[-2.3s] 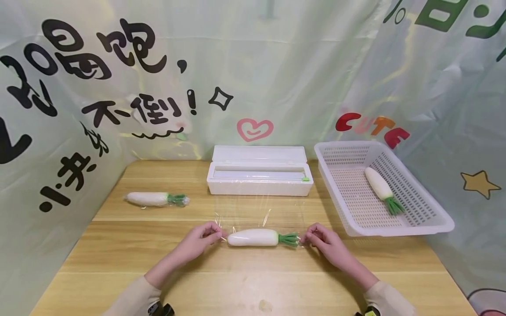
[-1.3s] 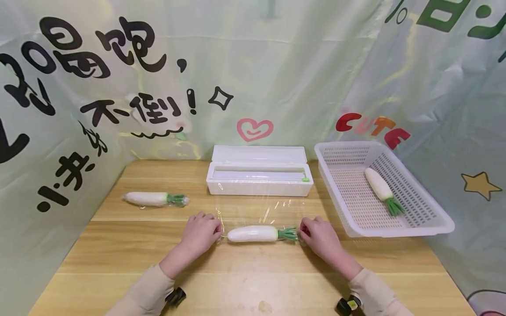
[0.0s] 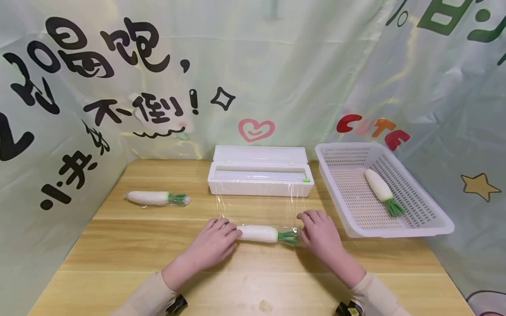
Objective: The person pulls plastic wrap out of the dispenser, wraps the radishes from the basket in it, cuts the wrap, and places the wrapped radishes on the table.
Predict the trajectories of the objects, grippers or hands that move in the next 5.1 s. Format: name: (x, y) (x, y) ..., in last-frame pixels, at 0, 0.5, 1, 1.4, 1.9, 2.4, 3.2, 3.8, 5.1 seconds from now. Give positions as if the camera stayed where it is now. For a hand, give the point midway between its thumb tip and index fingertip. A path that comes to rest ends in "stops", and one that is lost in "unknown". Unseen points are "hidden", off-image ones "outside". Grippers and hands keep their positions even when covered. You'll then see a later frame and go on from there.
white radish with green leaves: (260, 233) (259, 234) (259, 226) (260, 220) (262, 209) (262, 201) stops
clear plastic wrap sheet: (260, 217) (260, 217) (259, 213) (261, 208) (262, 203) (262, 197) stops
left hand: (243, 240) (243, 240) (254, 238) (257, 229) (262, 220) (262, 213) (263, 208) (271, 200) (307, 179)
right hand: (306, 223) (275, 247) (273, 236) (272, 232) (274, 222) (273, 209) (299, 177) unknown

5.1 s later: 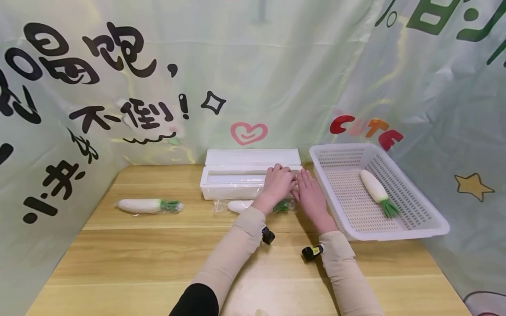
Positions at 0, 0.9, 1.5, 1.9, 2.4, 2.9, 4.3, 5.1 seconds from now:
green slide cutter: (294, 180) (286, 181) (231, 180) (209, 180) (206, 181) hidden hidden hidden
left hand: (302, 181) (292, 182) (239, 180) (216, 180) (209, 182) (212, 177) (220, 183) (222, 185)
right hand: (300, 181) (300, 181) (301, 181) (301, 181) (301, 181) (301, 181) (293, 187) (293, 189)

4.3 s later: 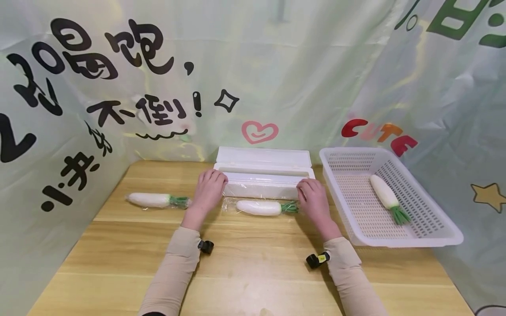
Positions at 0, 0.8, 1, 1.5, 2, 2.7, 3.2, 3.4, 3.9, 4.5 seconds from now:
clear plastic wrap sheet: (263, 204) (263, 205) (263, 206) (264, 211) (264, 212) (265, 210) (266, 211) (265, 215) stops
left hand: (229, 182) (231, 184) (231, 186) (231, 212) (234, 220) (236, 210) (233, 212) (231, 213) (234, 211) (232, 218)
right hand: (303, 188) (302, 190) (302, 194) (303, 216) (302, 221) (300, 209) (304, 217) (303, 221) (303, 216) (302, 225)

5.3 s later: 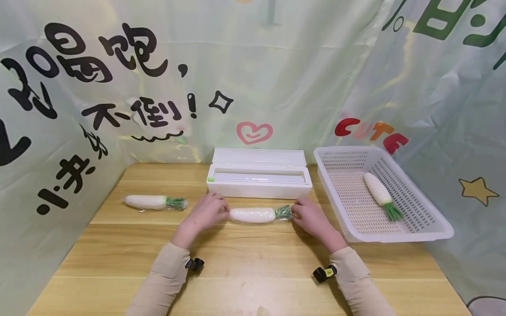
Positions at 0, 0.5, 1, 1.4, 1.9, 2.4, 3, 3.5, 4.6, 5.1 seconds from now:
white radish with green leaves: (260, 215) (257, 213) (258, 213) (258, 215) (257, 214) (256, 216) (255, 215) (252, 217) (188, 230) (164, 230)
clear plastic wrap sheet: (260, 215) (257, 213) (258, 213) (258, 215) (257, 214) (256, 216) (255, 215) (252, 217) (188, 230) (164, 230)
left hand: (233, 215) (230, 215) (229, 216) (229, 215) (227, 213) (230, 218) (228, 218) (220, 220) (160, 225) (135, 221)
right hand: (296, 217) (295, 217) (293, 213) (294, 216) (296, 216) (293, 215) (293, 217) (289, 221) (233, 239) (208, 239)

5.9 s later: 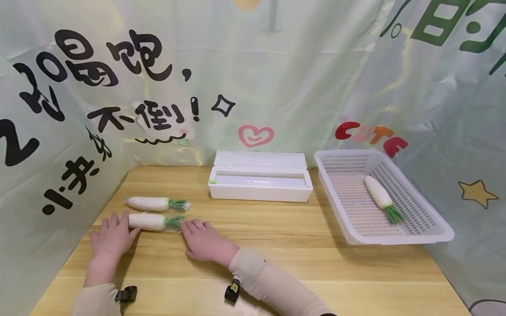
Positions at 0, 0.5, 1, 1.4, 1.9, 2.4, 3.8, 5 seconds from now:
white radish with green leaves: (153, 222) (147, 220) (143, 216) stops
clear plastic wrap sheet: (153, 222) (147, 220) (143, 216) stops
left hand: (135, 220) (135, 217) (155, 203) (182, 196) (211, 187) (223, 180) (227, 181) (225, 168)
right hand: (185, 239) (180, 241) (214, 231) (248, 214) (286, 188) (293, 181) (303, 177) (307, 173)

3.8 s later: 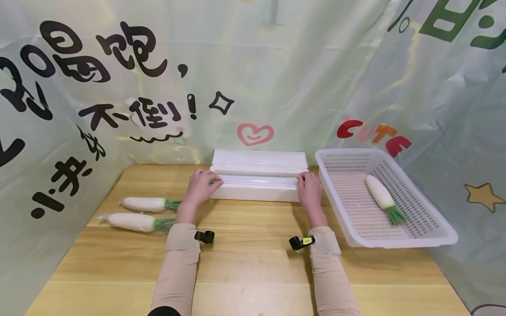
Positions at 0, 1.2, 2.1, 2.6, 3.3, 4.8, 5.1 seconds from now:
clear plastic wrap sheet: (259, 181) (261, 174) (260, 162) (260, 153) (260, 144) (281, 171) (278, 178)
left hand: (226, 181) (223, 168) (220, 146) (217, 130) (214, 113) (254, 197) (239, 209)
right hand: (303, 177) (308, 173) (309, 149) (314, 134) (319, 116) (348, 144) (352, 157)

